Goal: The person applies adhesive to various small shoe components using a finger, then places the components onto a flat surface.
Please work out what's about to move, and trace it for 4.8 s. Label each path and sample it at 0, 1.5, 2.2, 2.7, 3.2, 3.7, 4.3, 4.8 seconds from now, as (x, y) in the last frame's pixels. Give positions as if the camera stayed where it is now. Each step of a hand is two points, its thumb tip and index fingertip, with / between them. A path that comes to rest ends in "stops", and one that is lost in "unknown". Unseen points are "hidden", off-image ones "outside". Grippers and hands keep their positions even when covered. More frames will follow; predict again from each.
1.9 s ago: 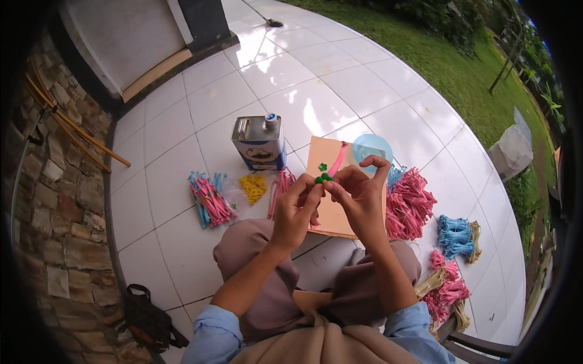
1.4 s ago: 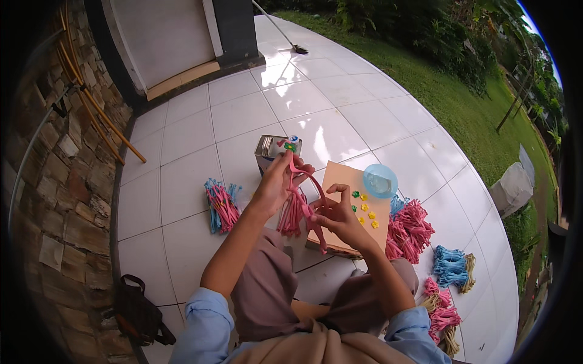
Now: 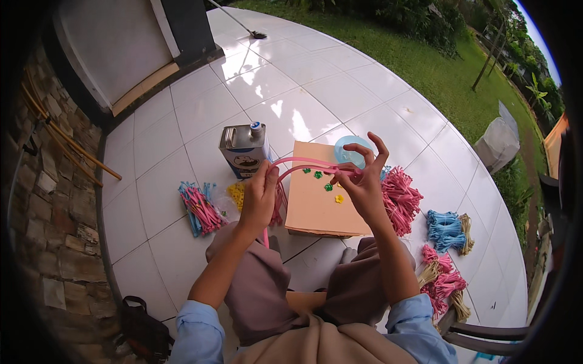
pair of pink sandal straps: (282, 169) (294, 178) (293, 169) (289, 178) (290, 181) (289, 181) (289, 180) (286, 178)
yellow plastic flower: (339, 198) (320, 187) (332, 165) (325, 167) (322, 167) (320, 169) (316, 166) (312, 164)
left hand: (279, 173)/(273, 180) (311, 179)/(297, 184) (301, 165)/(297, 165) (306, 170)/(286, 177) (310, 172)/(289, 177) (313, 173)/(289, 180) (309, 170)/(285, 182) (304, 168)/(281, 178)
right hand: (338, 171)/(368, 135) (327, 197)/(331, 179) (337, 165)/(359, 140) (330, 165)/(353, 144) (328, 164)/(351, 144) (322, 168)/(347, 145) (318, 159)/(348, 138) (328, 150)/(349, 138)

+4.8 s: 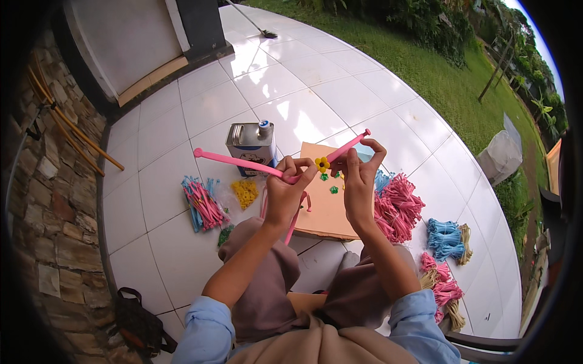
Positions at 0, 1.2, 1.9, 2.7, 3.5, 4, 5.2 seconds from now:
pair of pink sandal straps: (295, 177) (332, 151) (203, 175) (200, 197) hidden hidden hidden
pair of pink sandal straps: hidden hidden hidden (268, 186) (261, 179) (248, 149) (249, 144)
yellow plastic flower: (322, 165) (334, 115) (203, 180) hidden hidden hidden hidden
left hand: (314, 168)/(290, 177) (302, 166)/(340, 189) (207, 141)/(204, 123) (237, 185)/(238, 178) (255, 176)/(262, 159) (185, 215)/(176, 204) (246, 135)/(258, 144)
right hand: (338, 152)/(359, 142) (363, 104)/(378, 99) (206, 182)/(217, 143) (266, 189)/(269, 183) (269, 166)/(275, 142) (254, 81)/(269, 55) (263, 145)/(272, 129)

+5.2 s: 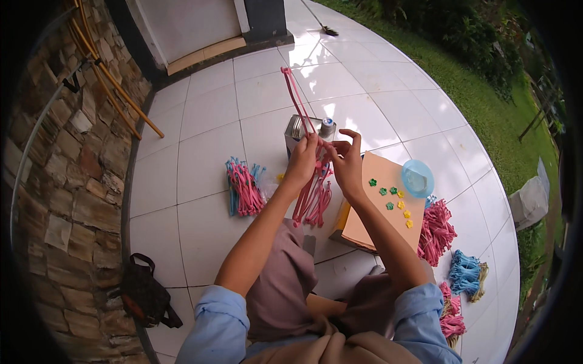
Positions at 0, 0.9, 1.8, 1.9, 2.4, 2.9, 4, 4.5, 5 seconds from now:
pair of pink sandal straps: (314, 141) (327, 150) (370, 171) (375, 172) (363, 173) (365, 170) (371, 179) (377, 175) (379, 182)
yellow plastic flower: (409, 224) (409, 224) (409, 224) (409, 224) (409, 224) (404, 222) (398, 202) (442, 182) (442, 186)
left hand: (313, 132)/(322, 143) (338, 147)/(332, 143) (376, 159)/(370, 165) (389, 180)/(376, 168) (375, 182)/(363, 176) (380, 172)/(366, 170) (392, 190)/(374, 178) (386, 172)/(385, 172) (397, 183)/(382, 179)
right hand: (329, 145)/(340, 130) (374, 150)/(373, 128) (443, 187)/(464, 170) (445, 188)/(467, 171) (442, 198)/(455, 179) (404, 220)/(410, 213) (395, 212)/(408, 197) (444, 183)/(463, 175) (444, 188)/(464, 179)

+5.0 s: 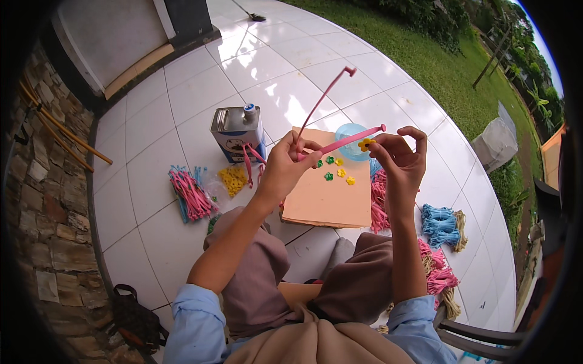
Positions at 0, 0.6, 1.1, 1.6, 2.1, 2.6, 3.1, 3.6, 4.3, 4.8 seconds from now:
pair of pink sandal straps: (299, 156) (308, 170) (298, 165) (279, 164) (277, 166) (275, 167) (274, 162) (257, 160) (268, 161) (272, 159)
yellow plastic flower: (365, 144) (369, 153) (349, 158) (347, 151) (339, 168) (332, 185) stops
left hand: (320, 152)/(302, 152) (331, 175)/(305, 161) (295, 136)/(310, 142) (291, 144)/(295, 165) (290, 146)/(293, 166) (290, 150)/(294, 171) (289, 173)/(286, 169) (264, 141)/(266, 155) (286, 148)/(282, 151) (284, 146)/(287, 154)
right hand: (372, 146)/(396, 131) (376, 150)/(390, 137) (355, 156)/(371, 142) (349, 148)/(360, 137) (332, 180)/(331, 165) (354, 137)/(348, 110) (368, 130)/(358, 115) (329, 180)/(326, 166) (332, 170)/(329, 157) (325, 171)/(326, 156)

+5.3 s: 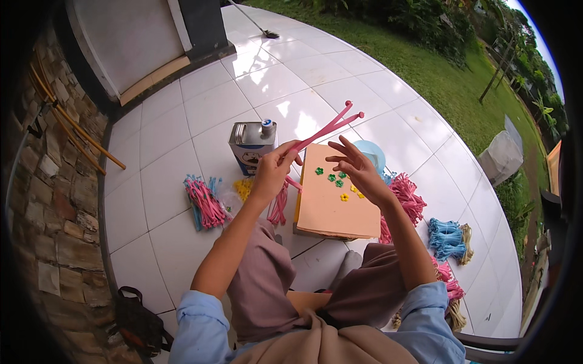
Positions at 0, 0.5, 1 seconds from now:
pair of pink sandal straps: (290, 155) (300, 154) (275, 145)
left hand: (295, 152)/(299, 144) (303, 156)/(306, 150) (270, 128)/(278, 133)
right hand: (339, 162)/(339, 138) (369, 136)/(368, 119) (331, 167)/(351, 135)

